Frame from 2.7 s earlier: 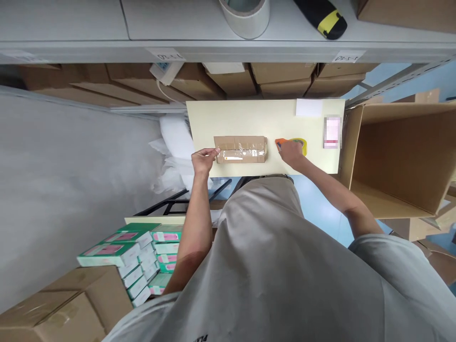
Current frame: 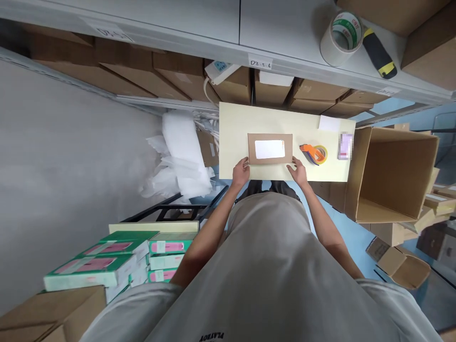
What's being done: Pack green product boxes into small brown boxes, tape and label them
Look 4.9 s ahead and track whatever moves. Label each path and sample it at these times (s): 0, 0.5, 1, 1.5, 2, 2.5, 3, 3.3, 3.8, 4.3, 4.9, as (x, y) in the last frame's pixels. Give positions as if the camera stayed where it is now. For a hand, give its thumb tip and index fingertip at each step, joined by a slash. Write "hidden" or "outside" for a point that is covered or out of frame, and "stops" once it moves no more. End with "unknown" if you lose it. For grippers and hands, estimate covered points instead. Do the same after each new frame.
orange and blue tape dispenser: (313, 154) (313, 150) (313, 152) (314, 173) (316, 175) (323, 180) (322, 178) (318, 178) (315, 162) (308, 153) (308, 152)
left hand: (249, 166)/(250, 157) (244, 170)/(244, 169) (291, 182)/(292, 182) (313, 183)/(309, 183) (312, 185)/(303, 176) (314, 189)/(313, 187) (316, 193)/(313, 190) (310, 190)/(306, 189) (278, 171)/(276, 175) (272, 159)/(270, 162) (270, 154)/(267, 156)
right hand: (288, 165)/(290, 157) (307, 160)/(314, 152) (309, 157)/(309, 152) (313, 179)/(305, 179) (314, 185)/(312, 176) (320, 186)/(317, 183) (320, 184)/(316, 180) (318, 186)/(315, 181) (313, 172)/(316, 166) (307, 162)/(309, 157) (307, 160)/(309, 155)

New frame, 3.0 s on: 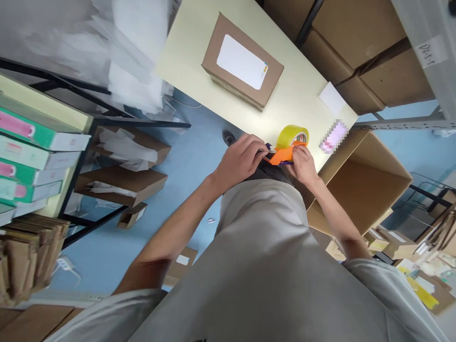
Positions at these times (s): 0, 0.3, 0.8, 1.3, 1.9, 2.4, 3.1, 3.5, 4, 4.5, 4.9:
small brown cardboard box: (243, 63) (243, 63) (243, 63) (243, 63) (243, 63) (243, 63) (246, 59) (249, 66) (255, 62) (231, 40) (209, 19)
orange and blue tape dispenser: (288, 147) (283, 147) (291, 136) (290, 126) (291, 126) (284, 128) (269, 134) (305, 130) (291, 99) (240, 101) (231, 100)
left hand: (267, 154)/(266, 154) (262, 149)/(259, 151) (239, 116)/(234, 121) (241, 96)/(237, 102) (242, 90)/(238, 93) (243, 91)/(228, 90) (242, 79)/(229, 73) (241, 83)/(228, 72) (238, 83)/(230, 70) unknown
right hand: (283, 161)/(281, 154) (279, 162)/(279, 156) (283, 146)/(291, 144) (284, 135)/(289, 133) (285, 134)/(291, 131) (278, 138)/(281, 137) (264, 146)/(266, 141) (297, 139)/(302, 134) (288, 113)/(288, 101) (241, 115)/(238, 104) (222, 108)/(222, 103)

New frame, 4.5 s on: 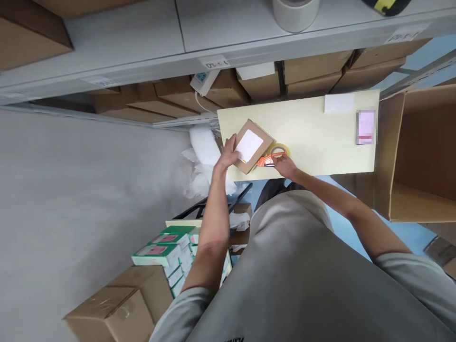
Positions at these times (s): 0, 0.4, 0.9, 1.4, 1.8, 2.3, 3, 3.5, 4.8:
small brown cardboard box: (252, 140) (239, 142) (259, 145) (269, 154) (266, 155) (263, 156) (262, 155) (259, 154) (259, 153)
orange and blue tape dispenser: (274, 157) (269, 160) (286, 167) (316, 156) (309, 139) (302, 150) (297, 129) (295, 122) (310, 137)
right hand: (279, 163)/(273, 157) (267, 169)/(264, 164) (288, 174)/(284, 170) (316, 165)/(312, 156) (310, 149)/(307, 140) (310, 149)/(301, 148) (298, 139)/(295, 131) (289, 132)/(295, 121) (283, 156)/(277, 151)

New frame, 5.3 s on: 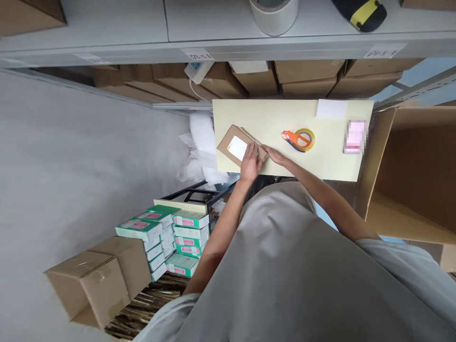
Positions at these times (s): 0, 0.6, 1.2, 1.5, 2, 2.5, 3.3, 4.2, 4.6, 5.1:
small brown cardboard box: (242, 149) (240, 153) (243, 152) (248, 149) (246, 149) (247, 142) (245, 142) (245, 142) (247, 143) (277, 139)
orange and blue tape dispenser: (298, 140) (298, 140) (298, 140) (298, 140) (298, 140) (298, 140) (293, 133) outside outside outside
left hand: (263, 160)/(258, 144) (254, 147)/(255, 138) (226, 139)/(233, 145) (241, 145)/(240, 143) (234, 143)/(238, 143) (235, 159)/(233, 147) (283, 151)/(287, 145) (213, 118)/(212, 107) (236, 148)/(236, 148) (263, 146)/(257, 139)

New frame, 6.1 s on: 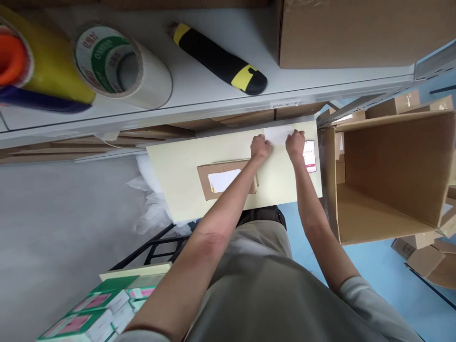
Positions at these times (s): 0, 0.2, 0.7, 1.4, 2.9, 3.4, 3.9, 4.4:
white shipping label: (278, 135) (277, 135) (276, 135) (266, 136) (228, 167) (190, 218) (142, 239) (95, 278)
left hand: (267, 143)/(267, 139) (266, 142)/(267, 138) (268, 146)/(268, 142) (263, 128)/(261, 135) (208, 162)/(209, 169) (162, 212)/(175, 210) (118, 226)/(130, 224) (119, 286)/(132, 258)
right hand: (288, 133)/(289, 133) (290, 133)/(289, 130) (290, 133)/(290, 127) (271, 133)/(266, 137) (260, 129)/(264, 141) (203, 228)/(223, 217) (150, 255)/(189, 237) (82, 318)/(136, 265)

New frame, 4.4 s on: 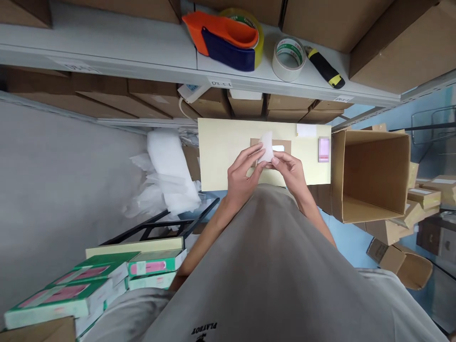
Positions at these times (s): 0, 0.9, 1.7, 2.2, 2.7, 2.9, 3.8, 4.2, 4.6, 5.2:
white shipping label: (266, 148) (272, 154) (276, 159) (281, 169) (266, 170) (249, 163) (126, 182) (179, 156) (251, 152) (283, 174)
left hand: (266, 162)/(270, 151) (271, 168)/(274, 159) (276, 174)/(278, 164) (282, 179)/(281, 173) (259, 169)/(256, 173) (231, 160)/(228, 166) (100, 190)/(120, 194) (167, 157)/(171, 164) (246, 152)/(243, 153) (277, 177)/(272, 177)
right hand: (270, 159)/(266, 159) (278, 164)/(276, 169) (281, 170)/(280, 173) (279, 173)/(278, 177) (269, 174)/(269, 179) (271, 170)/(272, 172) unknown

